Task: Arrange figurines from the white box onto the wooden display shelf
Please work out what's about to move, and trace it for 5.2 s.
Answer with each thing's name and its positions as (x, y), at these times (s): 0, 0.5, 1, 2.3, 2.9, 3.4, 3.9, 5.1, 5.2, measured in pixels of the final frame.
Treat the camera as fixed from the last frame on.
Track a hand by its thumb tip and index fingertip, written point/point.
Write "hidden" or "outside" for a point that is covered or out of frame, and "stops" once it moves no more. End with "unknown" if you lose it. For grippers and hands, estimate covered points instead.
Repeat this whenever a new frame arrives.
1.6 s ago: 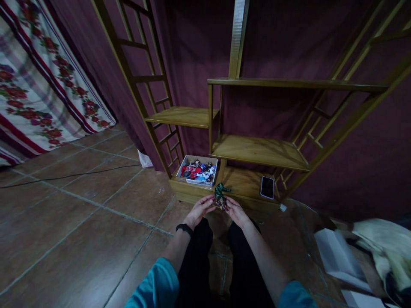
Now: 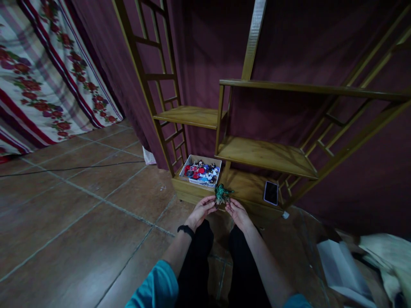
right hand: (231, 204)/(231, 200) (230, 204)/(230, 200) (230, 204)/(230, 201) (217, 209)/(218, 207) (226, 207)/(229, 199) (227, 205)/(227, 200) stops

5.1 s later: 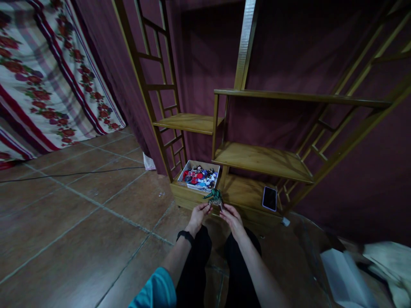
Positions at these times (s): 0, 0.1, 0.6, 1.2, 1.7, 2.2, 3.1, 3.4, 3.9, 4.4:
green and bronze figurine: (215, 199) (216, 199) (218, 199) (224, 205) (230, 211) (224, 201) (214, 193) (214, 192) (219, 187) (227, 187)
left hand: (212, 207)/(211, 206) (212, 208)/(211, 206) (214, 210)/(212, 209) (225, 218)/(218, 218) (229, 225)/(225, 223) (220, 212)/(217, 210) (217, 209)/(217, 209) (216, 207)/(217, 206) (214, 202)/(213, 199) (224, 205)/(220, 201)
right hand: (225, 212)/(225, 206) (226, 211)/(225, 206) (227, 210)/(226, 206) (229, 210)/(227, 206) (233, 213)/(232, 211) (231, 213)/(232, 204) (224, 217)/(218, 206) (231, 213)/(225, 201) (227, 205)/(232, 191) (233, 199)/(232, 191)

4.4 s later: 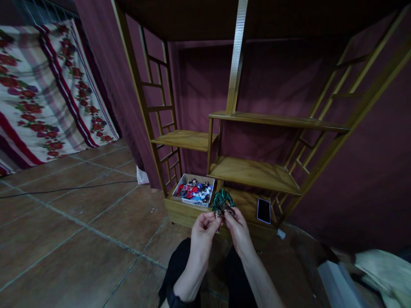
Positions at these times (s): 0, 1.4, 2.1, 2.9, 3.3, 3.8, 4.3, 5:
green and bronze figurine: (222, 203) (220, 207) (225, 209) (222, 209) (219, 208) (216, 211) (218, 217) (218, 215)
left hand: (220, 221)/(216, 217) (212, 217)/(213, 215) (219, 222)/(216, 212) (214, 218)/(214, 212) (216, 219)/(213, 210) (213, 221)/(214, 213) (218, 228)/(220, 222) (219, 225)/(221, 224)
right hand: (228, 214)/(227, 206) (229, 221)/(226, 215) (230, 223)/(227, 222) (232, 223)/(230, 214) (231, 226)/(231, 214) (237, 226)/(233, 217) (231, 230)/(229, 218) (230, 229)/(227, 221)

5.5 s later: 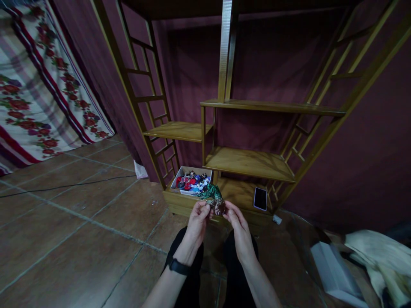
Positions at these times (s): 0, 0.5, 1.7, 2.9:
green and bronze figurine: (215, 198) (219, 196) (223, 194) (218, 195)

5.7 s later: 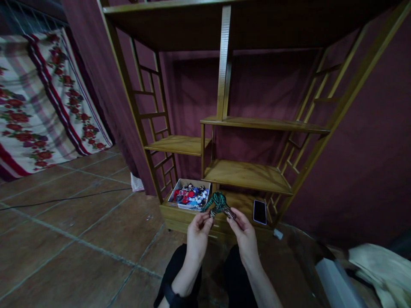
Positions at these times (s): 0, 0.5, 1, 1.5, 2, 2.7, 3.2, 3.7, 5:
green and bronze figurine: (219, 204) (220, 203) (230, 208) (241, 213) (233, 205) (229, 192) (231, 192) (228, 196) (241, 189)
left hand: (214, 220)/(211, 214) (214, 217)/(211, 210) (226, 226)/(224, 217) (236, 238)/(241, 227) (226, 221)/(224, 210) (222, 204)/(220, 198) (223, 203)/(224, 201) (224, 208)/(224, 208) (236, 202)/(230, 196)
right hand: (232, 221)/(232, 210) (231, 220)/(232, 210) (229, 219)/(230, 209) (237, 217)/(229, 213) (233, 216)/(233, 208) (242, 213)/(242, 204) (245, 211)/(245, 203) (253, 212)/(249, 205) (248, 204)/(247, 194)

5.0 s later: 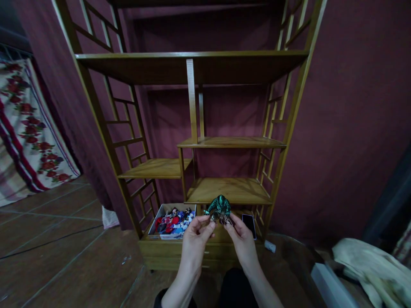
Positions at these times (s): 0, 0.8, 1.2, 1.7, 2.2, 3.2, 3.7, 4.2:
green and bronze figurine: (220, 209) (223, 198) (224, 201) (222, 200) (217, 197) (220, 196) (217, 198) (216, 202)
left hand: (215, 225)/(210, 218) (223, 213)/(215, 205) (228, 222)/(218, 210) (221, 217)/(215, 207) (212, 215)/(208, 206) (215, 214)/(210, 205) (213, 211)/(213, 203) (213, 215)/(212, 207)
right hand: (228, 224)/(228, 212) (233, 211)/(228, 203) (233, 212)/(230, 203) (236, 213)/(234, 201) (231, 214)/(231, 205) (233, 214)/(234, 205) (232, 224)/(228, 213) (232, 228)/(226, 217)

